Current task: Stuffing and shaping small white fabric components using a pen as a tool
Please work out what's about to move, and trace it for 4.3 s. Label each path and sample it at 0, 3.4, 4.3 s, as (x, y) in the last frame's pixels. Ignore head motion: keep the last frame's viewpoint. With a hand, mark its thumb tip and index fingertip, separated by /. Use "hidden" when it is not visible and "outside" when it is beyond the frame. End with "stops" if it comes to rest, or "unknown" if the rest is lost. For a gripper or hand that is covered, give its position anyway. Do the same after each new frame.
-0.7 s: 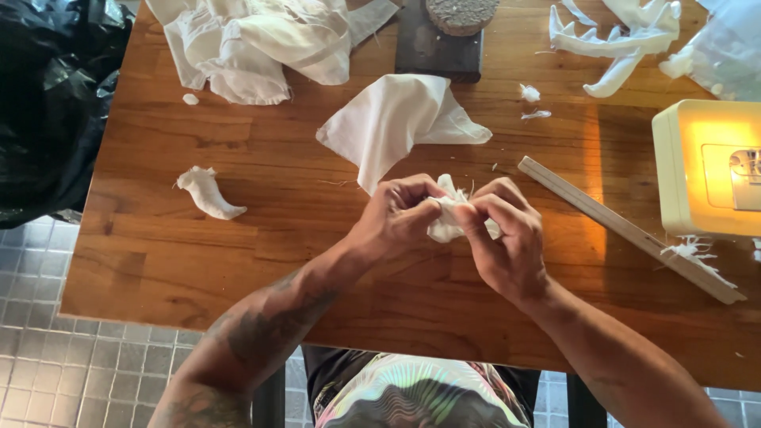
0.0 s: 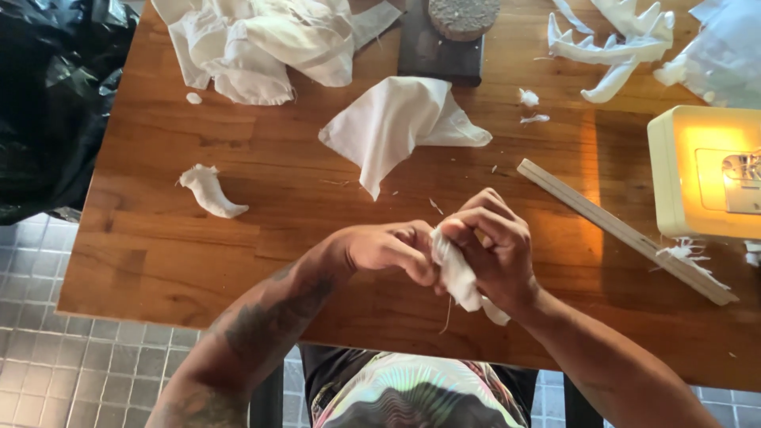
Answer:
white sewn fabric piece with pointed lobes: (461, 276) (422, 242) (415, 286)
left hand: (442, 280)/(430, 280) (415, 296)/(455, 222) (457, 301)/(428, 233)
right hand: (451, 222)/(447, 228) outside (438, 281)/(444, 279)

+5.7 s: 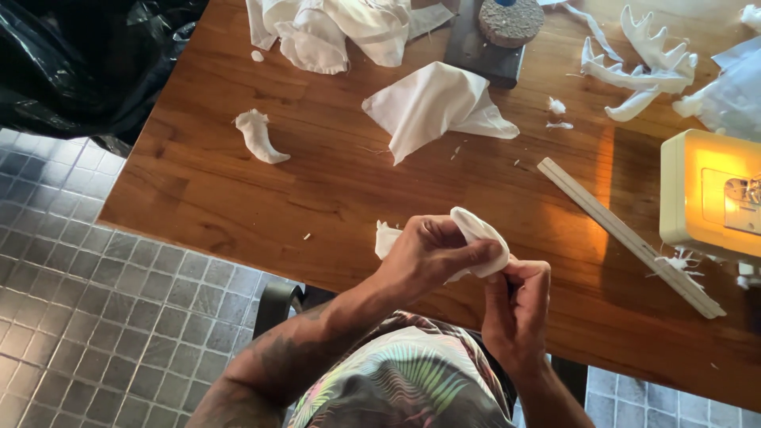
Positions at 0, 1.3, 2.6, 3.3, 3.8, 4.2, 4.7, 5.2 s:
white sewn fabric piece with pointed lobes: (478, 241) (475, 263) (478, 260) (467, 272) (460, 273) (459, 276) (463, 278) (451, 284)
left hand: (498, 248)/(497, 256) (476, 247)/(504, 256) (469, 237)/(490, 223) (467, 253)/(490, 257) (458, 243)/(464, 242) (455, 245)/(459, 257) (463, 256)/(464, 247) (450, 258)/(465, 252)
right hand: (493, 278)/(502, 274) (495, 286)/(489, 304) (495, 293)/(505, 285) (483, 293)/(470, 251) (478, 297)/(470, 314) (486, 294)/(484, 300) (486, 294)/(480, 298) (473, 304)/(456, 312)

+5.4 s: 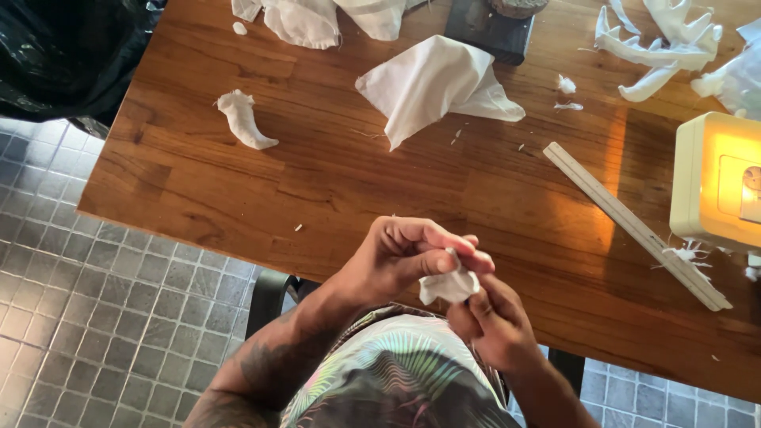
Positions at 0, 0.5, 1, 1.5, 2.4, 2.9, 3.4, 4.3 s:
left hand: (454, 263)/(471, 252) (457, 250)/(458, 243) (457, 253)/(445, 247) (458, 263)/(453, 264) (455, 249)/(454, 243) (447, 254)/(455, 246) (463, 267)/(466, 269) (469, 257)/(464, 258)
right hand: (478, 293)/(444, 281) (486, 278)/(475, 272) (485, 274)/(476, 259) (469, 288)/(452, 287) (474, 274)/(470, 279) (473, 287)/(466, 303) (471, 299)/(476, 308) (473, 282)/(483, 275)

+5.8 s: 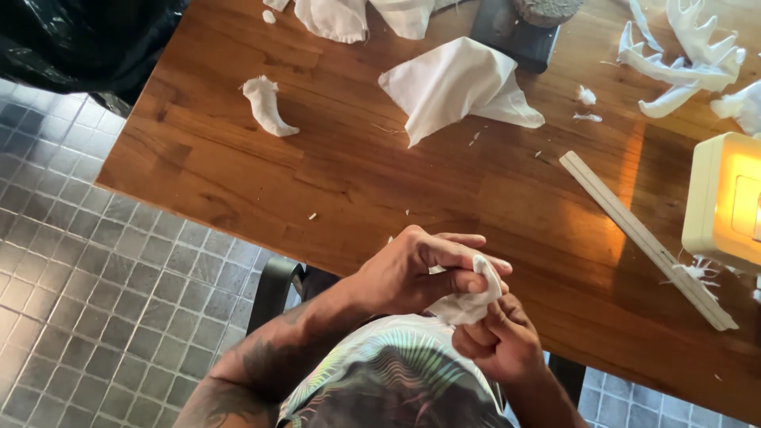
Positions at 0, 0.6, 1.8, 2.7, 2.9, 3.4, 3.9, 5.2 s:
white sewn fabric piece with pointed lobes: (468, 300) (464, 302) (450, 319) (459, 293) (490, 275) (436, 230) (463, 232) (498, 253)
blue pen: hidden hidden hidden hidden hidden (508, 256) (490, 261) hidden
left hand: (484, 284)/(497, 289) (474, 263)/(492, 255) (465, 282)/(485, 277) (470, 254)/(496, 233) (479, 297)/(489, 275) (443, 196)/(444, 217) (460, 215)/(463, 225) (492, 261)/(495, 263)
right hand: (493, 307)/(476, 307) (495, 308)/(486, 324) (482, 316)/(480, 336) (498, 286)/(481, 304) (530, 277)/(521, 305) (520, 274)/(515, 272) (497, 278)/(493, 271) (485, 280)/(483, 253)

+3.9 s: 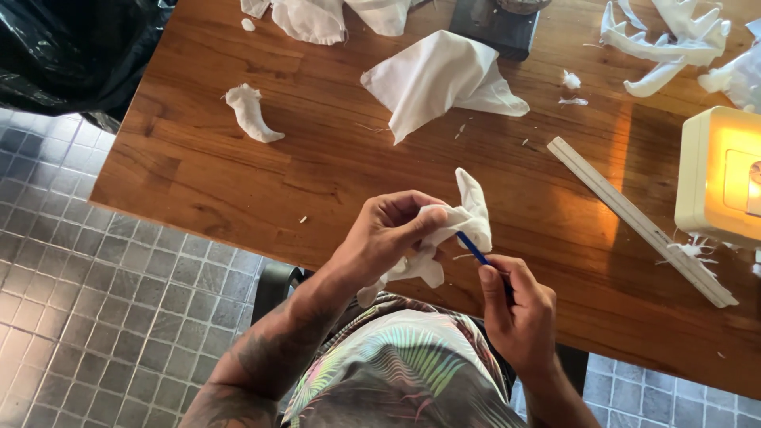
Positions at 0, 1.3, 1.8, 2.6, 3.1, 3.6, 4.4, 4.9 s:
white sewn fabric piece with pointed lobes: (449, 228) (485, 248) (474, 246) (483, 281) (471, 273) (487, 286) (490, 279) (487, 213)
left hand: (443, 212)/(448, 221) (478, 256)/(481, 257) (474, 269)/(480, 202) (473, 277)/(484, 268) (477, 296)/(481, 284) (461, 260)/(459, 264) (478, 255)/(491, 247) (489, 193)/(498, 209)
right hand: (486, 272)/(483, 266) (474, 275)/(472, 248) (482, 272)/(480, 301) (475, 296)/(473, 299) (462, 299)/(471, 330) (465, 283)/(458, 272) (471, 271)/(475, 314) (491, 214)/(481, 241)

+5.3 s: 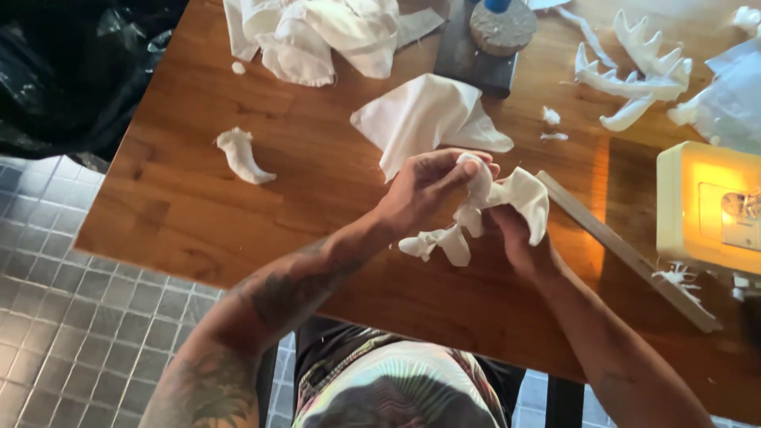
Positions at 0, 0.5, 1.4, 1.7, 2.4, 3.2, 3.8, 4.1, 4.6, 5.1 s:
left hand: (492, 160)/(499, 160) (490, 189)/(493, 183) (490, 190)/(493, 186) (490, 180)/(496, 170) (487, 184)/(492, 185) (485, 184)/(476, 181) (479, 180)/(491, 175) (475, 176)/(476, 163) (478, 189)/(471, 179) (478, 187)/(471, 187)
right hand: (476, 191)/(479, 188) (472, 200)/(473, 199) (480, 203)/(479, 194) (478, 219)/(489, 218) (483, 204)/(477, 206) (474, 212)/(479, 205) (482, 217)/(493, 205) (482, 217)/(496, 204) (483, 213)/(503, 208) (474, 222)/(478, 219)

